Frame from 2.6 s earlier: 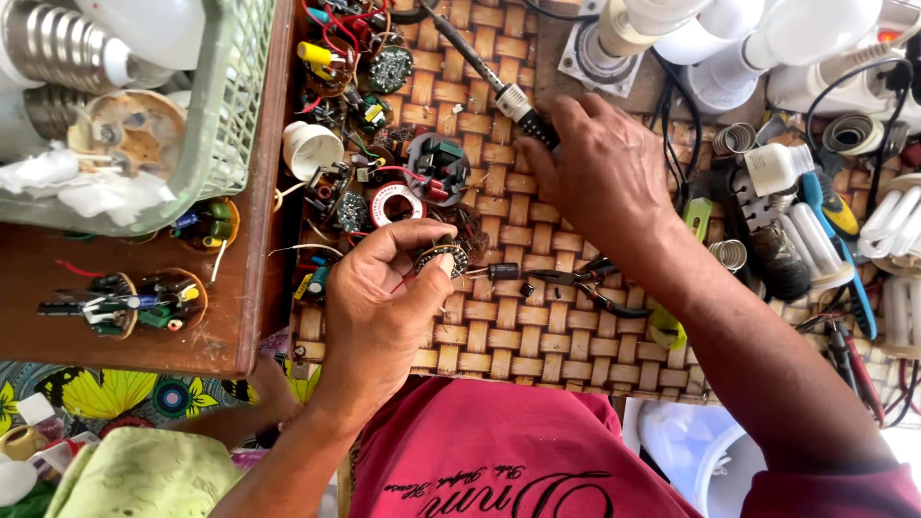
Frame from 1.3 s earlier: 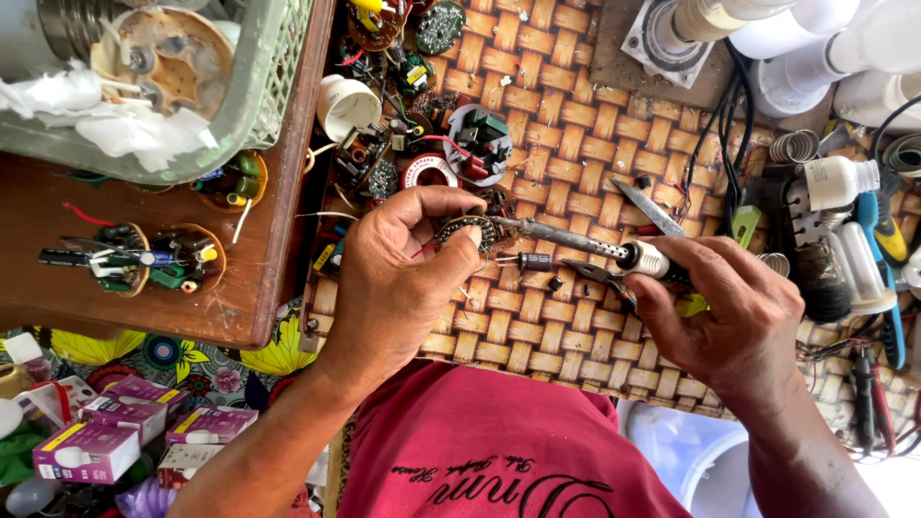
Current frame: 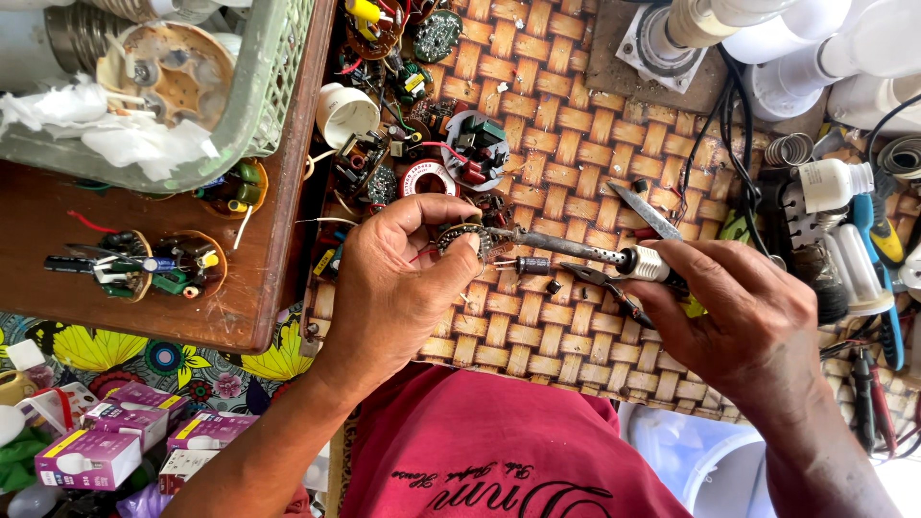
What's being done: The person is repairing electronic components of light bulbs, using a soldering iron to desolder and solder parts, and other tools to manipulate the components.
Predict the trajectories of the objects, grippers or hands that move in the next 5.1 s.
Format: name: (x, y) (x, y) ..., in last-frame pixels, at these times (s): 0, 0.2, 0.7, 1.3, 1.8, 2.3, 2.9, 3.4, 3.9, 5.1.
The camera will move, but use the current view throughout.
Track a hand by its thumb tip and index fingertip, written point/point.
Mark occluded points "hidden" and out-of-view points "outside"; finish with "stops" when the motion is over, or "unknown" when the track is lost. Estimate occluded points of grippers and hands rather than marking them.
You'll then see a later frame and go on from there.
soldering iron: (646, 263) (651, 263) (659, 259) (662, 263) (662, 265) (660, 268) (659, 265) (657, 266) (592, 254) (570, 228)
round bulb circuit board: (465, 242) (464, 241) (464, 244) (463, 245) (462, 248) (464, 249) (465, 246) (465, 246) (518, 241) (522, 231)
left hand: (472, 242)/(478, 214) (473, 242)/(479, 218) (471, 243)/(478, 220) (469, 249)/(480, 226) (471, 250)/(480, 229) (469, 252)/(480, 229) (474, 250)/(479, 227) (475, 249)/(480, 226) (529, 243)/(530, 210) (527, 239)/(521, 201)
right hand: (628, 278)/(659, 252) (632, 280)/(661, 248) (648, 276)/(672, 236) (654, 274)/(680, 241) (650, 277)/(678, 247) (646, 278)/(675, 252) (646, 278)/(676, 253) (647, 276)/(675, 250) (549, 284)/(566, 269) (532, 250)/(546, 246)

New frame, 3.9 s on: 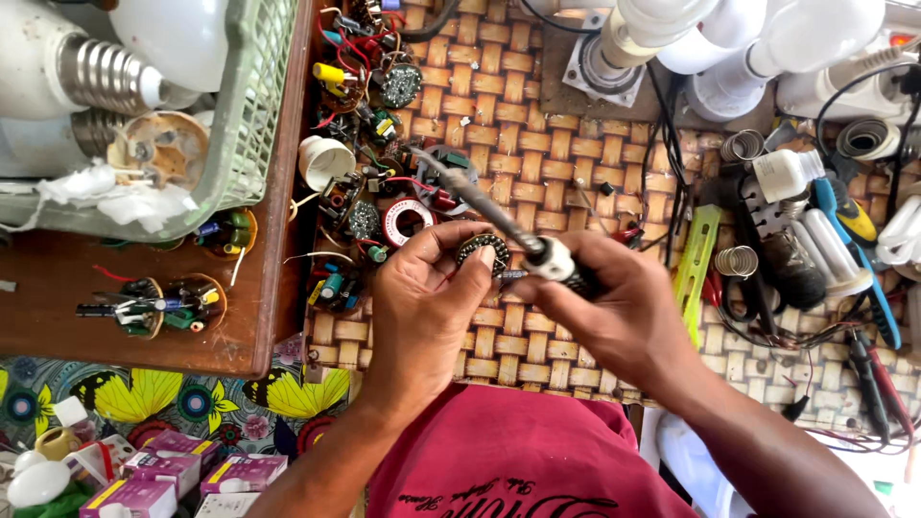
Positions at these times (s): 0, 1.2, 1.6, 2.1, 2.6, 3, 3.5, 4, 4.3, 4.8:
soldering iron: (553, 260) (532, 239) (532, 240) (587, 251) (628, 272) (622, 272) stops
round bulb circuit board: (484, 255) (487, 246) (485, 247) (469, 247) (462, 248) stops
left hand: (492, 256)/(492, 226) (488, 252)/(482, 219) (486, 252)/(482, 221) (473, 251)/(472, 221) (464, 249)/(469, 221) (463, 250)/(468, 221) (465, 252)/(467, 224) (463, 254)/(464, 228) stops
right hand: (515, 291)/(532, 277) (500, 262)/(513, 257) (497, 268)/(513, 262) (580, 275)/(592, 247) (603, 289)/(637, 259) (600, 285)/(630, 257) stops

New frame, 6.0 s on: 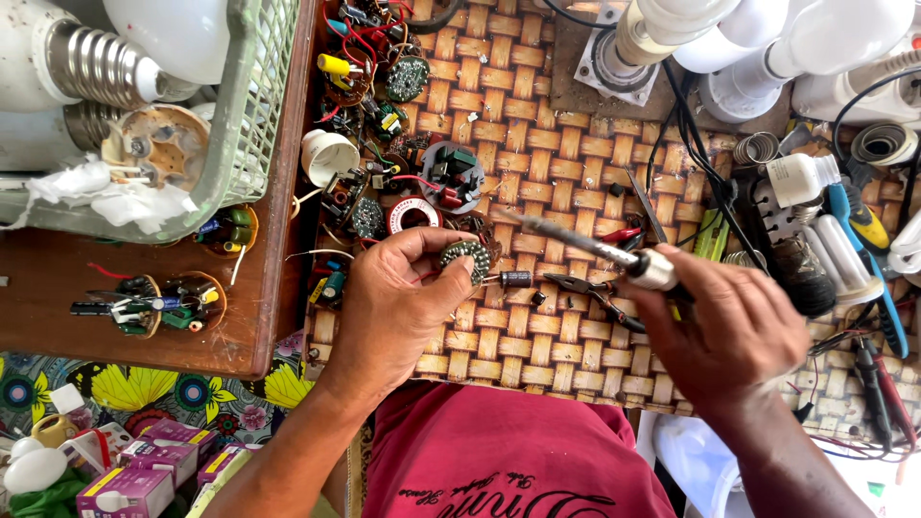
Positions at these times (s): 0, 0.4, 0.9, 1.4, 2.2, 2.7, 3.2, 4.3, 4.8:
soldering iron: (653, 269) (647, 259) (562, 112) (523, 84) (540, 93) stops
round bulb circuit board: (465, 260) (460, 257) (437, 230) (453, 250) (526, 261) (563, 262) (560, 277) stops
left hand: (469, 264)/(473, 243) (464, 259)/(469, 235) (437, 242)/(415, 200) (465, 268)/(436, 240) (534, 282)/(518, 254) (562, 312)/(522, 263) (583, 341)/(533, 289) (552, 314)/(552, 281) (551, 313)/(543, 266)
right hand: (627, 274)/(668, 258) (623, 269)/(660, 250) (570, 140)/(570, 112) (532, 124)/(539, 78) (572, 282)/(526, 248) (575, 300)/(568, 230) (566, 311)/(576, 250) (587, 276)/(585, 269) (581, 275)/(575, 263)

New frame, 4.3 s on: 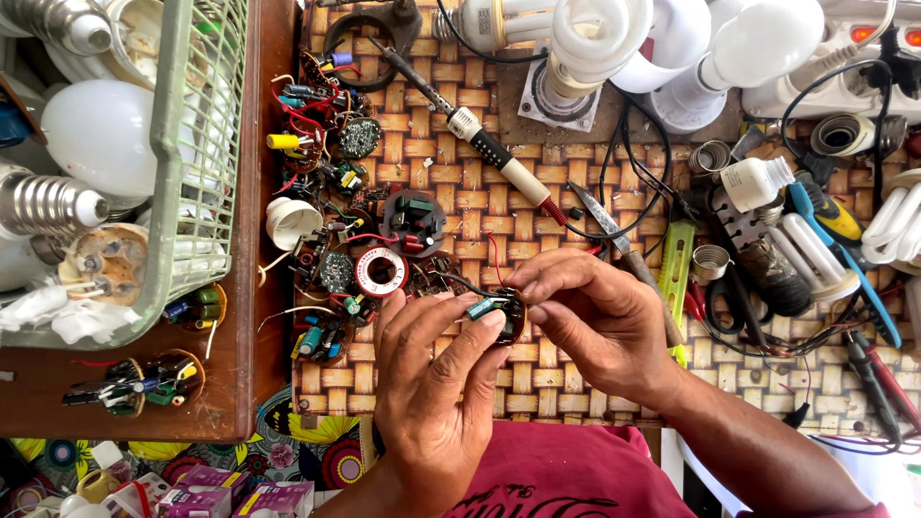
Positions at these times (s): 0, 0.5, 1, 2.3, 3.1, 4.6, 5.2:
soldering iron: (475, 135) (475, 135) (475, 135) (578, 294) (567, 294) (571, 302) (574, 302)
round bulb circuit board: (502, 314) (497, 319) (486, 316) (401, 281) (404, 285) (417, 299) (416, 300)
left hand: (498, 353)/(492, 322) (498, 352)/(483, 308) (464, 333)/(480, 286) (379, 297)/(386, 253) (378, 292)/(389, 256) (396, 310)/(395, 280) (396, 313)/(387, 287)
right hand: (532, 310)/(530, 303) (523, 311)/(519, 299) (501, 307)/(496, 283) (570, 313)/(584, 279) (565, 310)/(576, 277) (572, 321)/(584, 288) (574, 322)/(588, 289)

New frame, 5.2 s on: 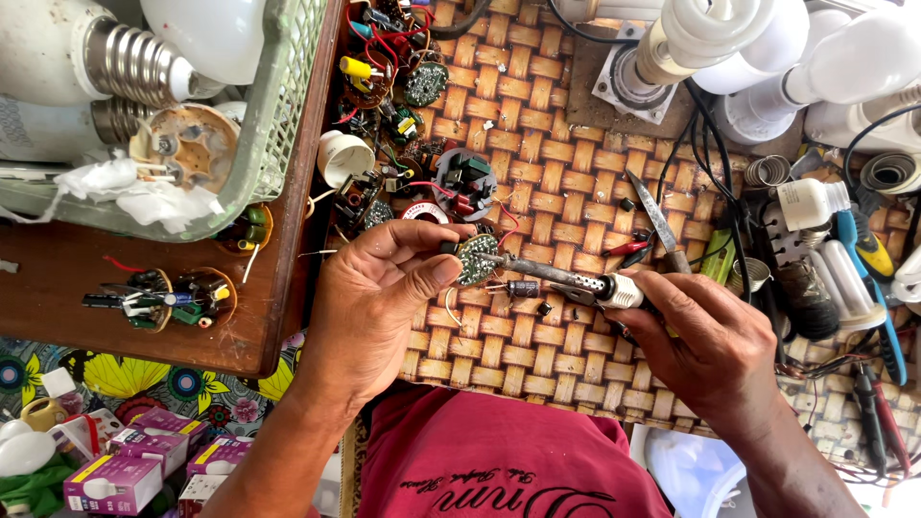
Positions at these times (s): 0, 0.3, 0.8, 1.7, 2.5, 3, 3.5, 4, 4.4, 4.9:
round bulb circuit board: (476, 259) (473, 259) (475, 260) (483, 273) stops
left hand: (455, 269)/(447, 242) (452, 267)/(452, 233) (449, 258)/(461, 235) (456, 264)/(475, 243) (457, 270)/(467, 256) (458, 259)/(468, 252) (458, 257)/(465, 254) (460, 258)/(468, 253) stops

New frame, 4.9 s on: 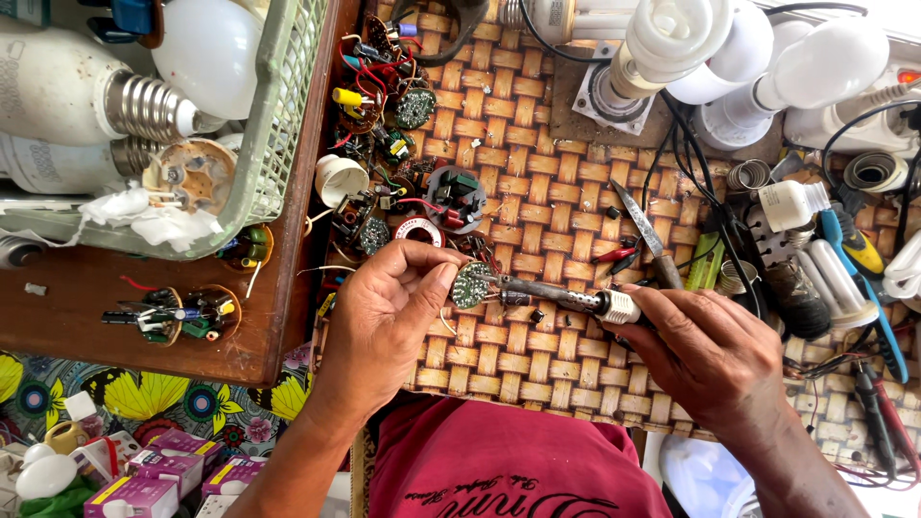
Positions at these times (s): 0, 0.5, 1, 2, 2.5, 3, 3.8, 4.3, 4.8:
soldering iron: (619, 308) (618, 308) (615, 308) (532, 126) (532, 140) stops
round bulb circuit board: (471, 283) (472, 284) (469, 281) (442, 272) (483, 280) (599, 274) (645, 256) stops
small dark capacitor: hidden hidden hidden hidden hidden (515, 286) (527, 302) (528, 305) (522, 312)
left hand: (450, 270)/(458, 267) (450, 271)/(455, 267) (447, 273)/(452, 269) (410, 264)/(418, 258) (463, 281)/(469, 268) (506, 294)/(507, 275) (527, 316)/(524, 290) (528, 321)/(522, 297) (522, 323)/(517, 301)
right hand: (617, 322)/(633, 295) (618, 322)/(633, 297) (616, 322)/(631, 298) (547, 162)/(545, 109) (477, 314)/(495, 255) (596, 301)/(602, 254) (634, 283)/(644, 236) (646, 272)/(660, 239) (571, 318)/(575, 309)

